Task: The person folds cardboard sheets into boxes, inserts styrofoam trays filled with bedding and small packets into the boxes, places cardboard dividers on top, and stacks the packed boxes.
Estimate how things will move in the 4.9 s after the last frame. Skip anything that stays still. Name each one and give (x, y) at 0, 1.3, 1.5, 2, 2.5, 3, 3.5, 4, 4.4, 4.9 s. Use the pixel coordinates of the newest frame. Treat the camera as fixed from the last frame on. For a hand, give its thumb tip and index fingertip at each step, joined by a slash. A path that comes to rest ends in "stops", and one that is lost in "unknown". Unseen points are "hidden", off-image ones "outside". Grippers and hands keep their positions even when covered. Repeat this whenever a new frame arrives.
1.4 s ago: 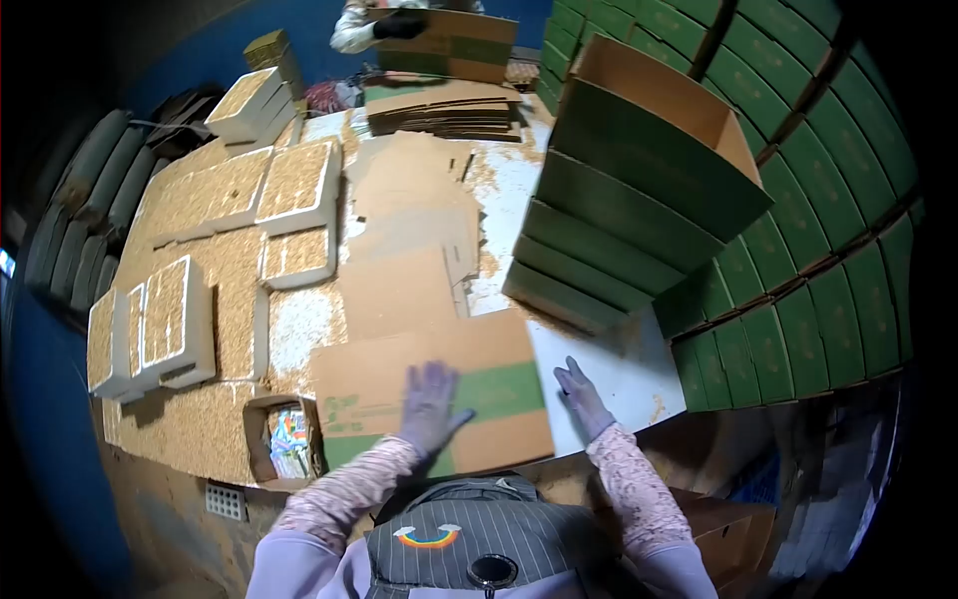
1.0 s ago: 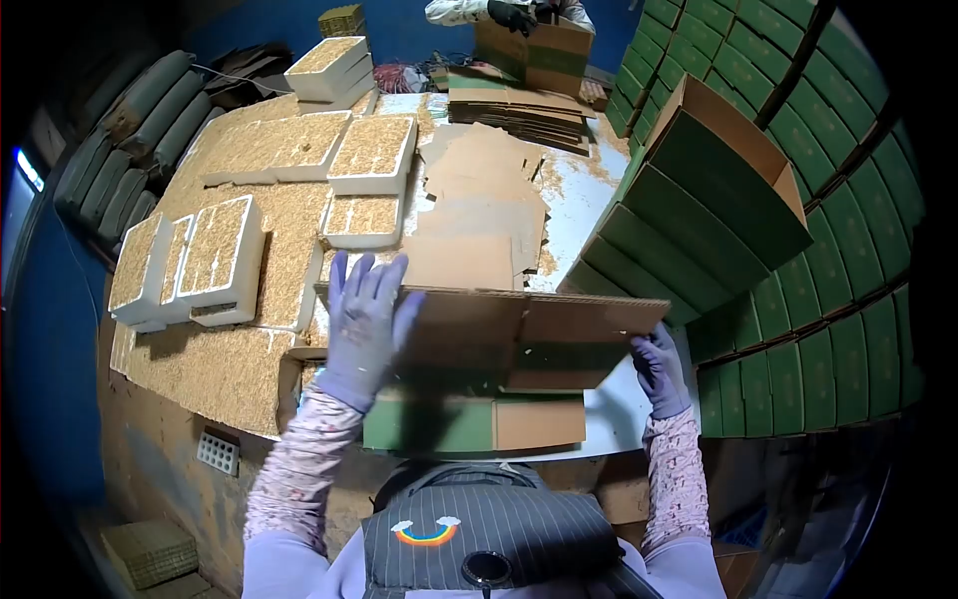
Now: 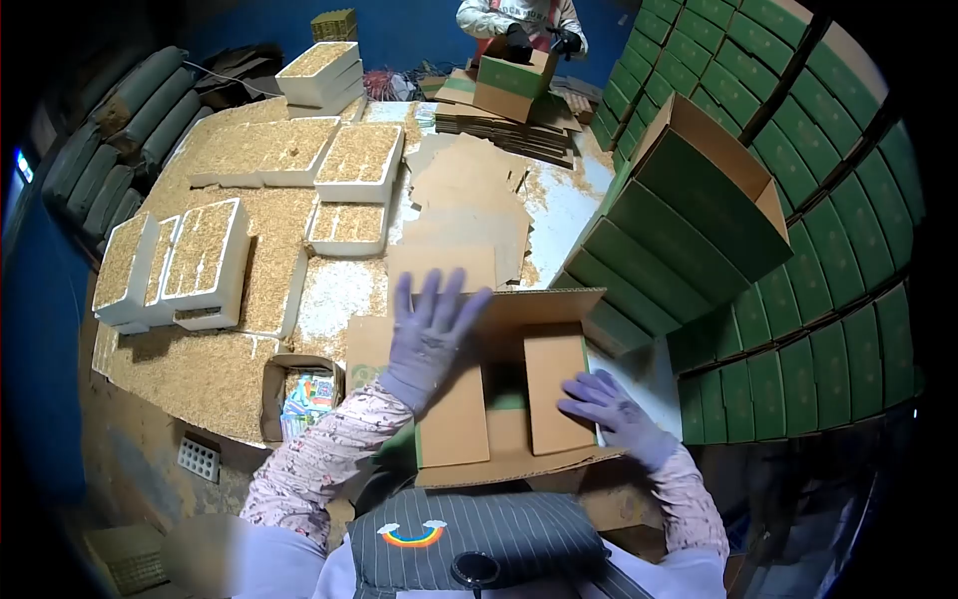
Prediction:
green and brown cardboard box: (501, 389) (480, 389) (475, 390) (478, 387) (478, 397) stops
styrofoam tray with bedding: (213, 385) (213, 385) (209, 392) (189, 404) (518, 309) (478, 395) (460, 398) (460, 398) (460, 398) hidden
cardboard divider sheet: (445, 267) (445, 267) (445, 267) (445, 267) (445, 267) (445, 267) (432, 262) (463, 244) (517, 214) (475, 392)
small colorful packet: hidden hidden hidden hidden hidden hidden hidden (302, 388) (287, 367) hidden
left hand: (470, 333)/(501, 294) (215, 425)/(223, 423) (202, 414)/(195, 428) (169, 453)/(174, 438) (431, 319)/(426, 291) (425, 379)/(399, 346) (333, 388)/(332, 372) (321, 401)/(305, 398) (296, 390)/(282, 374) (398, 392)/(402, 371)
right hand: (589, 433)/(562, 406) (577, 327)/(565, 321) (571, 323)/(556, 318) (576, 326)/(562, 322) (566, 305)/(550, 308) (529, 292)/(519, 290) (473, 248)/(483, 239) (537, 253)/(537, 237) (594, 298)/(593, 275) (523, 452)/(511, 444)

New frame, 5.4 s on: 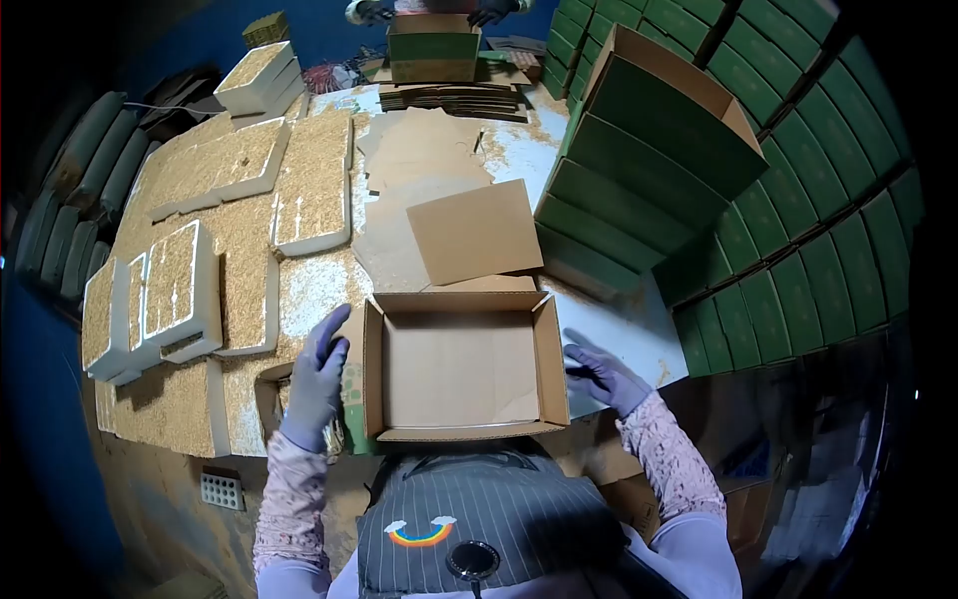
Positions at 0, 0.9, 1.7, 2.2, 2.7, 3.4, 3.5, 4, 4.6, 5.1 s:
green and brown cardboard box: (464, 367) (827, 302) (651, 63) stops
green and brown cardboard box: (353, 397) (353, 397) (353, 397) (376, 366) (319, 322) (372, 366) (353, 355) (363, 350) (366, 339) (378, 342)
styrofoam tray with bedding: (178, 282) (178, 282) (178, 282) (178, 282) (178, 282) (178, 282) (178, 282) (178, 282) (176, 282) (188, 258)
cardboard divider sheet: (461, 370) (819, 312) hidden hidden hidden hidden hidden hidden hidden hidden
left hand: (347, 343)/(342, 305) (588, 94)/(584, 91) (501, 166)/(488, 144) (317, 410)/(300, 382) (258, 296)/(254, 289) (345, 359)/(376, 345) (346, 331)/(355, 293) (334, 442)/(336, 380) (160, 316)/(161, 343) (161, 283)/(169, 282)
right hand: (574, 352)/(564, 340) (815, 400)/(807, 380) (658, 281)/(649, 280) (483, 343)/(481, 339) (506, 294)/(519, 257) (397, 416)/(410, 394) (399, 384)/(362, 379) (421, 310)/(434, 278) (452, 272)/(444, 273) (460, 278)/(455, 284)

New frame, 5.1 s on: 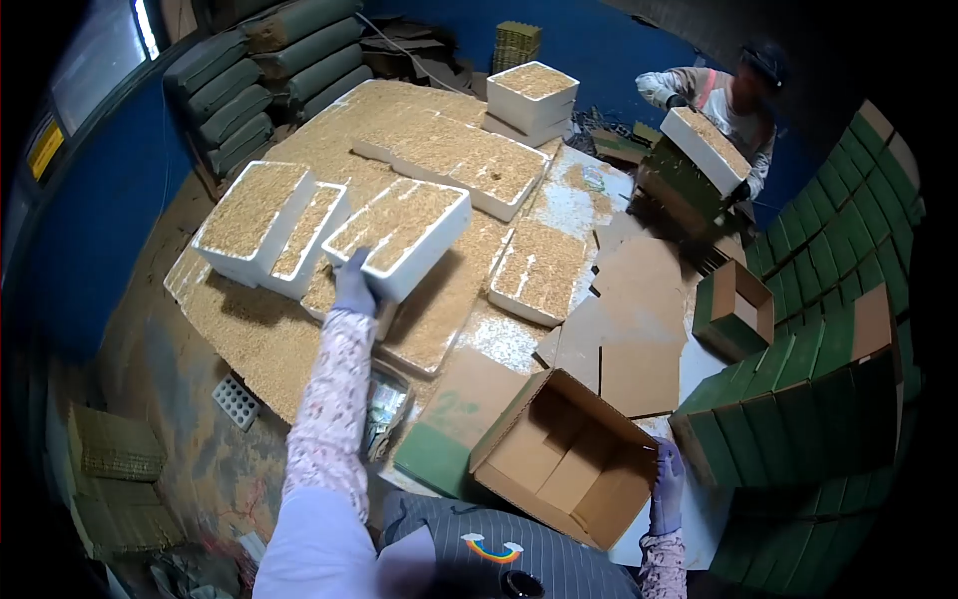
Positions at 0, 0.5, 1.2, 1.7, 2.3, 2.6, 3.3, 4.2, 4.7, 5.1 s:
green and brown cardboard box: (569, 457) (564, 467) (564, 467) (564, 467) (564, 467) (564, 467) (554, 461) hidden (897, 355) (900, 350)
styrofoam tray with bedding: (397, 232) (623, 404) (549, 461) (549, 461) (549, 461) hidden hidden hidden hidden hidden
cardboard divider sheet: (639, 377) (633, 377) (624, 376) (684, 365) (646, 437) (574, 455) (542, 455) hidden hidden hidden
small colorful packet: hidden hidden hidden (371, 388) (547, 449) hidden hidden hidden hidden hidden
left hand: (364, 246)/(368, 245) (584, 403)/(571, 348) (539, 455)/(549, 420) (385, 394)/(368, 391) (525, 448)/(523, 422) (531, 458)/(532, 443) (519, 454)/(488, 431) (829, 380)/(847, 362) (852, 308)/(846, 314) (823, 322)/(823, 332)
right hand: (664, 447)/(652, 445) (665, 396)/(648, 397) (648, 371)/(656, 335) (712, 407)/(718, 390) (659, 484)/(666, 451) (570, 515)/(558, 499) (589, 470)/(603, 453) unknown

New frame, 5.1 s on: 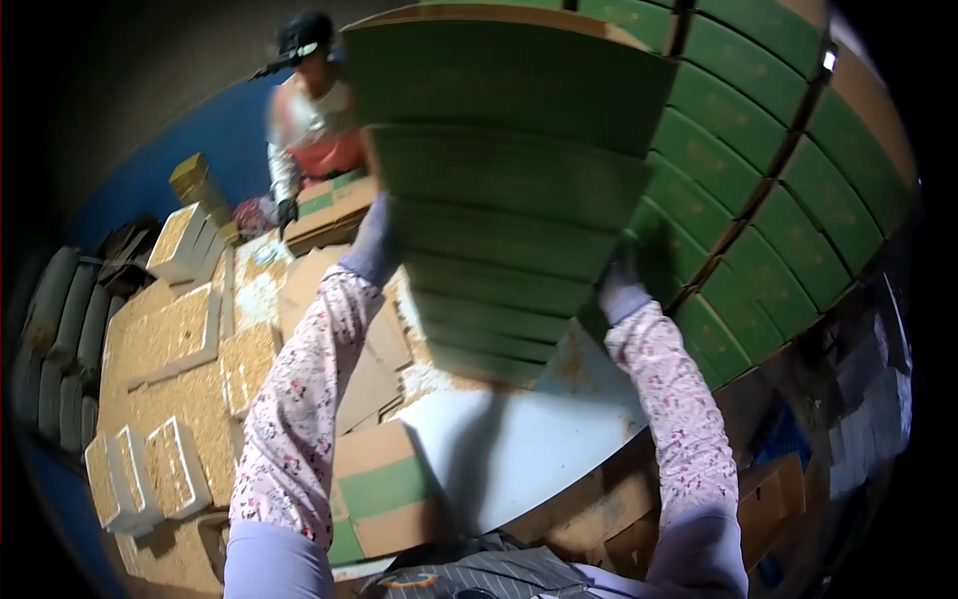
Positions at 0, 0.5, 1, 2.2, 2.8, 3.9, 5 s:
green and brown cardboard box: (382, 491) (329, 505) (243, 512) (309, 527) (305, 511) (346, 480) (344, 474)
styrofoam tray with bedding: (250, 364) (250, 364) (250, 364) (250, 364) (250, 364) (250, 364) (180, 409)
left hand: (377, 192)/(409, 190) (385, 518)/(358, 487) (213, 499)/(215, 494) (259, 524)/(259, 503) (333, 506)/(334, 490) (253, 407)/(265, 416) (159, 439)/(151, 422)
right hand: (625, 234)/(599, 223) (425, 462)/(429, 452) (344, 459)/(329, 431) (350, 545)/(361, 529) (357, 504)/(332, 485) (391, 428)/(389, 425) (380, 411)/(381, 414)

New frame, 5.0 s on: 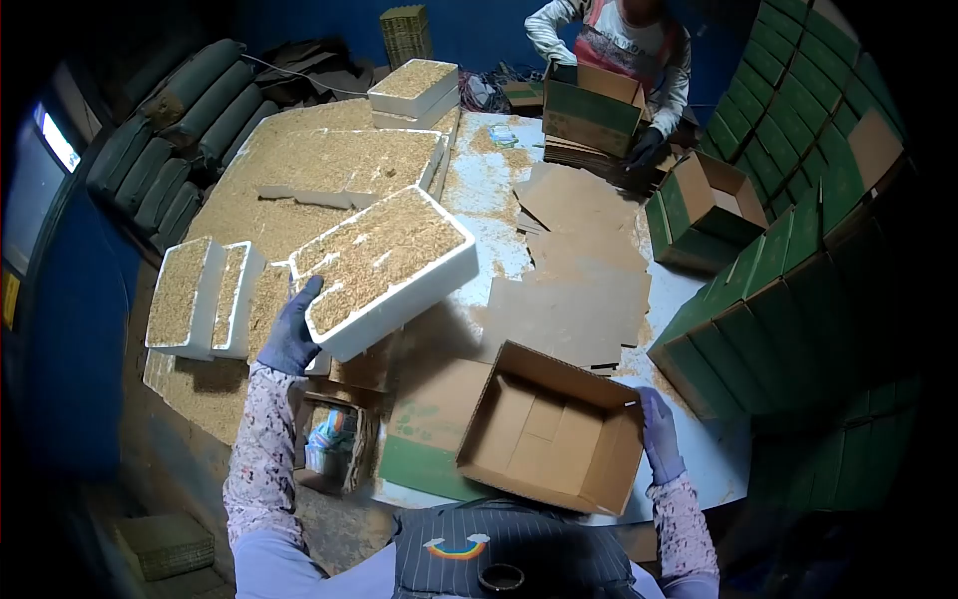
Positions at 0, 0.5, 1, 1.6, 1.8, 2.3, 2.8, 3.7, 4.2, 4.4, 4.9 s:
green and brown cardboard box: (551, 430) (525, 438) (525, 438) (525, 438) (525, 438) (525, 438) (525, 438) (525, 438) (506, 450) (604, 482) hidden
styrofoam tray with bedding: (382, 270) (551, 397) (524, 443) (508, 443) (508, 443) (508, 443) hidden hidden hidden hidden hidden
cardboard divider sheet: (554, 317) (554, 317) (554, 317) (580, 308) (593, 359) (637, 398) (538, 453) (520, 458) (504, 448) (602, 481) hidden
left hand: (332, 299)/(319, 266) (490, 413)/(466, 356) (476, 435)/(457, 396) (353, 426)/(339, 420) (352, 423)/(341, 419) (325, 419)/(326, 412) (460, 458)/(458, 444) (451, 418)/(460, 387) (460, 435)/(449, 415) (531, 435)/(521, 404) (865, 195)/(854, 206)
right hand: (647, 394)/(634, 392) (630, 359)/(609, 358) (595, 315)/(598, 284) (657, 330)/(658, 318) (677, 393)/(679, 379) (696, 454)/(699, 437) (563, 510)/(556, 499) (629, 446)/(632, 419) (563, 466)/(591, 425) (643, 501)/(661, 465) unknown

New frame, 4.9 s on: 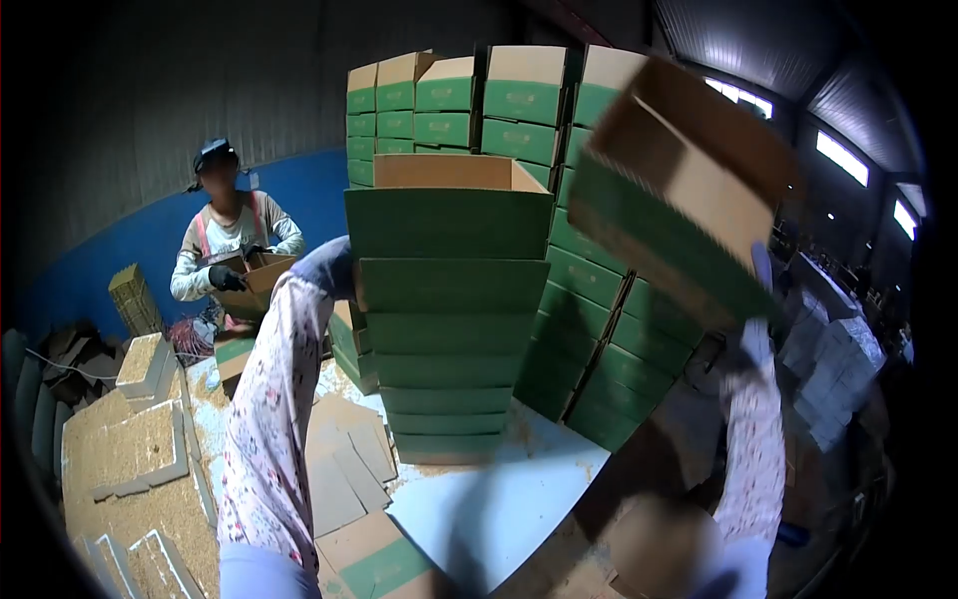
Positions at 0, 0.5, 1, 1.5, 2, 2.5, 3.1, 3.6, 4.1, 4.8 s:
green and brown cardboard box: (686, 187) (454, 154) (359, 174) stops
green and brown cardboard box: (374, 562) (374, 562) (374, 562) (311, 591) (268, 592) outside outside (305, 597) (290, 598) outside
styrofoam tray with bedding: (109, 569) (109, 569) (109, 569) (109, 569) (109, 569) (109, 569) (109, 569) (109, 569) hidden (326, 578)
left hand: (374, 238)/(386, 249) (338, 231)/(358, 226) (314, 463)/(290, 438) (313, 595)/(281, 571) outside (316, 588)/(329, 575) outside unknown
right hand: (755, 270)/(728, 253) (521, 244)/(516, 223) (548, 379)/(547, 364) (390, 534)/(386, 529) (352, 566)/(332, 552) outside (336, 545)/(337, 515) (357, 509)/(355, 511) (352, 511)/(353, 513) (339, 506)/(344, 510)

